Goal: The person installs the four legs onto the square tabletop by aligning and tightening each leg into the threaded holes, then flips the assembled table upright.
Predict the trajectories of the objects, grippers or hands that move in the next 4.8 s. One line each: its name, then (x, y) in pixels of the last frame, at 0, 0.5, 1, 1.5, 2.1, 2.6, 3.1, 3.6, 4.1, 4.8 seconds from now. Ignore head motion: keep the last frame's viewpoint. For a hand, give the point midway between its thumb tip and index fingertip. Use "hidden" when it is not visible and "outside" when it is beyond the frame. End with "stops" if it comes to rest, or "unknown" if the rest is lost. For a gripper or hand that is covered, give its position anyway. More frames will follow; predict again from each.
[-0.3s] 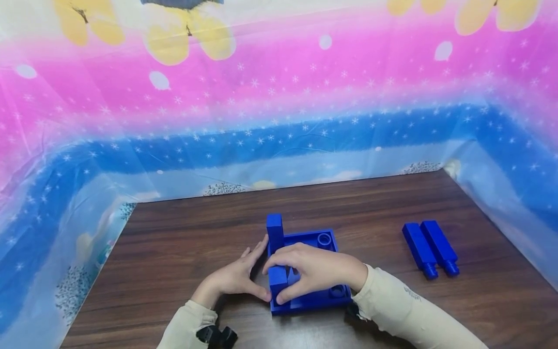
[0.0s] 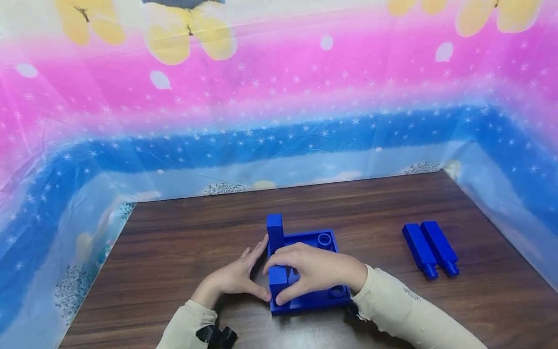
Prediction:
right hand: (265, 282) (270, 277) (267, 278) (268, 278) (270, 278) (269, 278) (291, 263) (333, 243) (372, 226) (396, 226)

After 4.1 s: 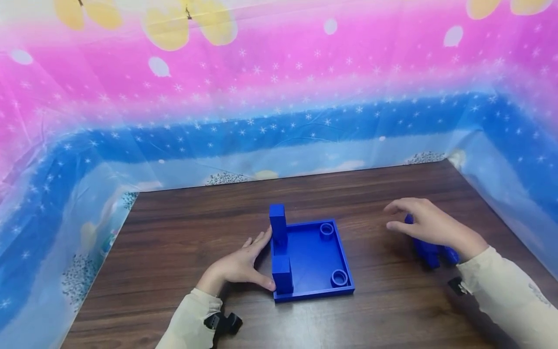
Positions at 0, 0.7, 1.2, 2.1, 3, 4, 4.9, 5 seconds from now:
blue square table leg: (423, 243) (422, 239) (414, 242) (404, 241) (398, 235) (373, 208) (339, 199) (337, 200)
right hand: (374, 217) (398, 217) (390, 220) (383, 219) (373, 212) (356, 183) (324, 177) (321, 179)

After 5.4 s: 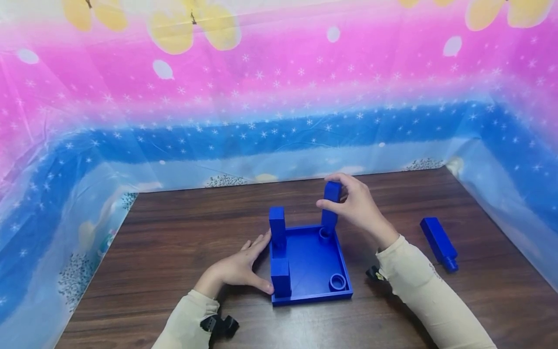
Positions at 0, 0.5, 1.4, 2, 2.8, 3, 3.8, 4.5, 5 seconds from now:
blue square table leg: (330, 208) (328, 213) (327, 219) stops
right hand: (314, 191) (313, 198) (308, 205) (316, 203) (317, 210) stops

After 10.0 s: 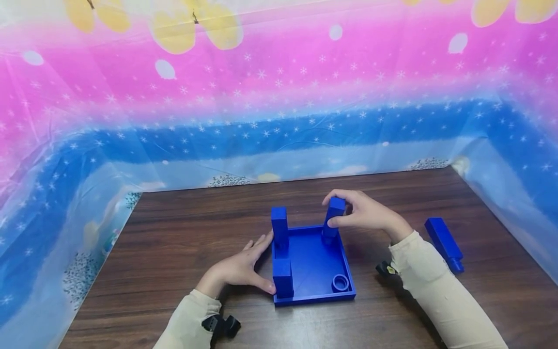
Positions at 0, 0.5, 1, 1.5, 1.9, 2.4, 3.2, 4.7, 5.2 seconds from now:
right hand: (318, 213) (321, 213) (329, 208) (331, 200) (330, 200) (328, 201) (325, 203) stops

